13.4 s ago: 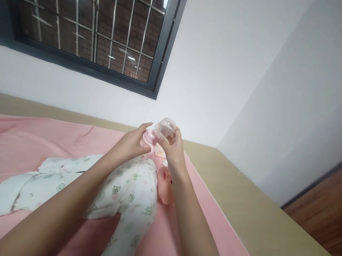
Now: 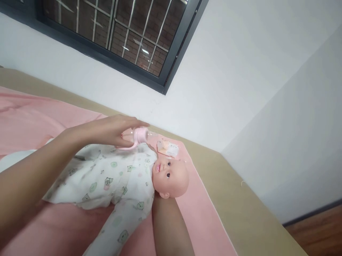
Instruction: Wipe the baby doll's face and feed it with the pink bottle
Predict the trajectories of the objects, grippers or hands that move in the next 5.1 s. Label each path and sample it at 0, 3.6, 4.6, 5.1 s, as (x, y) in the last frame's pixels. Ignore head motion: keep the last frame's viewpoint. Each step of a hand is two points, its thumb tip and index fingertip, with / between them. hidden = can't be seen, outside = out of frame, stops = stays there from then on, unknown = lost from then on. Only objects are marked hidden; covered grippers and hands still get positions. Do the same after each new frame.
pink baby bottle: (135, 137) (106, 129) stops
white folded wipe: hidden (176, 162) (174, 144) (164, 162)
baby doll in white printed onesie: (104, 176) (116, 186) stops
left hand: (130, 139)/(147, 128) (185, 165)/(174, 165) (182, 154)/(176, 140) (170, 166)/(164, 165)
right hand: (169, 190)/(167, 182) (173, 157)/(172, 159) (175, 149)/(176, 146) (186, 144)/(179, 147)

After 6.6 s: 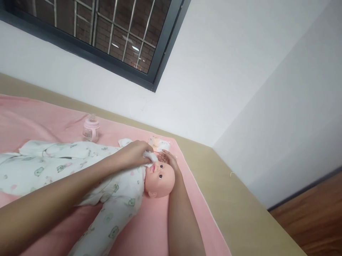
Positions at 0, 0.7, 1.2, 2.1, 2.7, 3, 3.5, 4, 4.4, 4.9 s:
white folded wipe: (150, 157) (152, 160) (154, 162) (149, 165) (148, 161) (149, 159) (152, 159) (153, 161) (150, 151) (147, 143)
left hand: (148, 161)/(148, 163) (147, 162)/(155, 163) (151, 167)/(156, 166) (148, 168)/(151, 168) (145, 164)/(151, 165) (147, 163)/(154, 164) (149, 162)/(157, 163) (152, 166)/(156, 165) (151, 154)/(152, 155) (149, 149)/(150, 137)
right hand: (165, 152)/(163, 151) (164, 152)/(163, 151) (164, 152)/(162, 150) (164, 152)/(163, 151) (164, 152)/(163, 151) (164, 152)/(163, 151) (164, 152)/(162, 151) (163, 152)/(162, 150) (167, 148)/(165, 148) (158, 147)/(152, 147)

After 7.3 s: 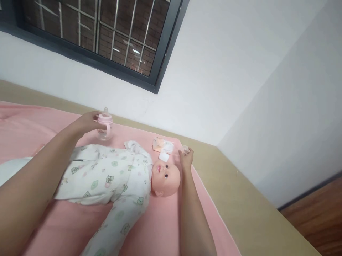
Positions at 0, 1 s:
clear bottle cap: (185, 150) (158, 130)
right hand: (180, 151)/(188, 148) (151, 141)/(159, 123)

